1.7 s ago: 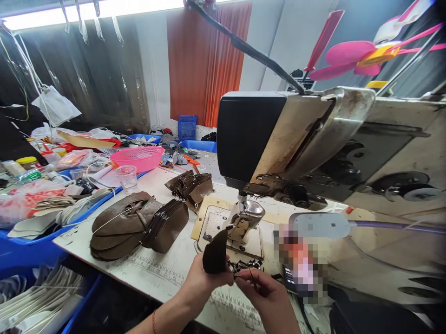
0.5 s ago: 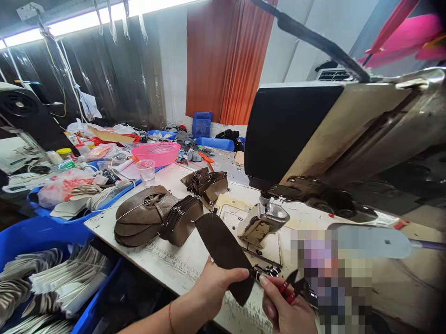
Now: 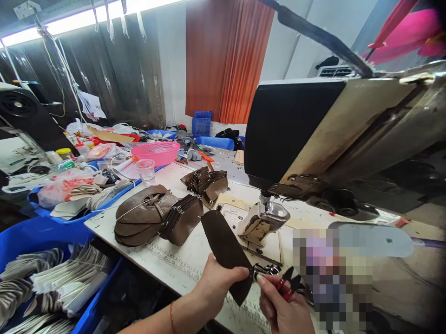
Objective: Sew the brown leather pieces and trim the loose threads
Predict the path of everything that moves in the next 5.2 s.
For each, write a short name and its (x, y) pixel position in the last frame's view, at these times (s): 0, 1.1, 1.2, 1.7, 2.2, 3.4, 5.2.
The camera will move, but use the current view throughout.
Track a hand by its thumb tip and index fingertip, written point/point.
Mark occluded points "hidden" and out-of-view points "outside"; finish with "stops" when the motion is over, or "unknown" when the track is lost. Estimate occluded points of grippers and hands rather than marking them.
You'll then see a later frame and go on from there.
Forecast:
brown leather piece: (226, 254) (246, 202) (249, 201) (253, 200) (253, 200) (231, 268) hidden
red-handled thread snips: (286, 286) (279, 242) (276, 237) (288, 234) (291, 231) hidden hidden
small strap loop with metal ring: (254, 274) (267, 217) (266, 212) (271, 205) (271, 206) hidden hidden
left hand: (254, 272)/(250, 253) (264, 215)/(262, 207) (265, 211)/(264, 204) (270, 206)/(269, 198) (269, 207)/(268, 198) (245, 252)/(244, 248) (260, 263)/(259, 260)
right hand: (259, 273)/(260, 281) (280, 234)/(267, 220) (281, 231)/(268, 217) (280, 222)/(273, 213) (278, 220)/(274, 211) unknown

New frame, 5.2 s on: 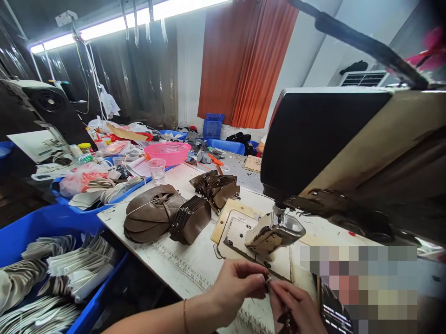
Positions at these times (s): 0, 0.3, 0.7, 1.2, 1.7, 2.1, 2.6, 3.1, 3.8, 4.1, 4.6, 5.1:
brown leather piece: hidden hidden hidden hidden hidden hidden hidden (196, 217) (244, 311) (249, 311) (249, 308) (244, 286)
red-handled thread snips: hidden hidden (301, 309) (290, 301) (287, 305) (293, 308) (294, 312) (295, 316) (321, 316) (315, 306) (312, 303) (312, 278)
small strap loop with metal ring: (267, 280) (264, 274) (268, 291) (264, 294) (262, 297) (261, 295) (257, 301) (262, 302) (280, 299) (279, 297) (278, 295) (273, 272)
left hand: (271, 280)/(269, 275) (269, 277)/(270, 272) (263, 294)/(261, 288) (262, 294)/(276, 291) (263, 291)/(272, 295) (259, 296)/(263, 294) (250, 298)/(253, 294) (203, 220)/(206, 219) (269, 282)/(263, 283) (275, 296)/(270, 287) (273, 295)/(268, 282) (269, 271)/(265, 261)

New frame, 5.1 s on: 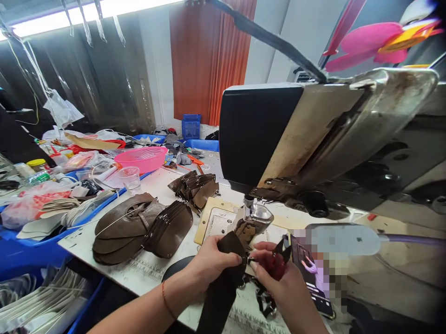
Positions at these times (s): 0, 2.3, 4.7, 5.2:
brown leather piece: (222, 283) (232, 231) hidden hidden
red-handled thread snips: (279, 259) (271, 234) (288, 309) (250, 295)
small strap loop with metal ring: (247, 262) (253, 207) hidden hidden
left hand: (243, 262)/(240, 253) (256, 206)/(251, 204) unknown
right hand: (252, 259)/(253, 254) (262, 216)/(254, 209) (271, 286)/(256, 299) (259, 300)/(242, 279)

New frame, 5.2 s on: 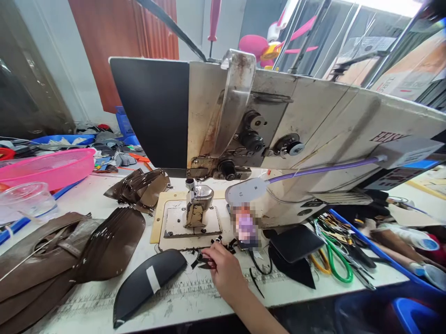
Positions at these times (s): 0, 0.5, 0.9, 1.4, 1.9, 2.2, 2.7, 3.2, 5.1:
brown leather piece: hidden (118, 281) (177, 273) (173, 269) (164, 273) (164, 270) (162, 265) (160, 262) (181, 189)
red-handled thread snips: (208, 263) (201, 260) (217, 264) (221, 256) (224, 249) (216, 262) (217, 264) (223, 252) (216, 205)
small strap loop with metal ring: hidden hidden (195, 270) (195, 267) (198, 262) (192, 274) (192, 272) (195, 261) (197, 189)
right hand: (215, 263)/(200, 254) (209, 264)/(199, 257) (198, 265)/(197, 268) (198, 266)/(200, 268) (199, 260)/(202, 262) (191, 271)/(194, 274) (194, 266)/(196, 265) (200, 256)/(206, 259) (207, 199)/(198, 192)

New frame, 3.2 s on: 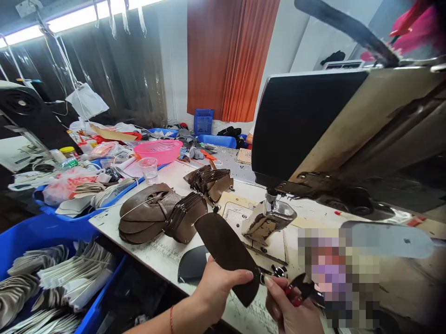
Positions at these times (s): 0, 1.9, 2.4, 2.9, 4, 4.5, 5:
brown leather piece: (227, 256) (258, 197) (261, 196) (261, 202) (253, 299) (231, 249) (225, 184)
red-handled thread snips: (297, 290) (300, 232) (301, 233) (302, 233) hidden hidden hidden
small strap loop with metal ring: (260, 277) (278, 204) (277, 201) (277, 203) hidden hidden hidden
left hand: (255, 277)/(249, 253) (278, 204)/(275, 197) (284, 198)/(276, 191) (283, 200)/(277, 191) (254, 288)/(248, 296) (233, 222)/(230, 217) (229, 205)/(227, 196)
right hand: (265, 275)/(267, 282) (286, 219)/(279, 208) unknown

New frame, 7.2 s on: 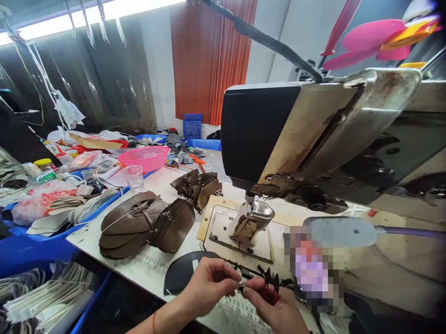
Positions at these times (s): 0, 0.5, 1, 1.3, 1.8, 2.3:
leather piece with white-striped dark backing: (185, 272) (185, 272) (213, 287) (216, 315) (205, 307) (204, 310)
red-handled thread snips: (270, 289) (269, 295) (270, 289) (265, 287) (277, 276) (271, 271)
small strap loop with metal ring: (240, 287) (241, 284) (246, 293) (238, 286) (246, 274) (245, 275)
left hand: (243, 285)/(240, 283) (226, 275)/(231, 265) (223, 272)/(231, 274) (226, 282)/(240, 278) (231, 269)/(234, 260) (232, 281)/(233, 275)
right hand: (243, 285)/(243, 290) (247, 285)/(248, 292) (247, 289)/(247, 293) (239, 280)/(235, 283) (253, 271)/(253, 276) (248, 267)/(253, 278)

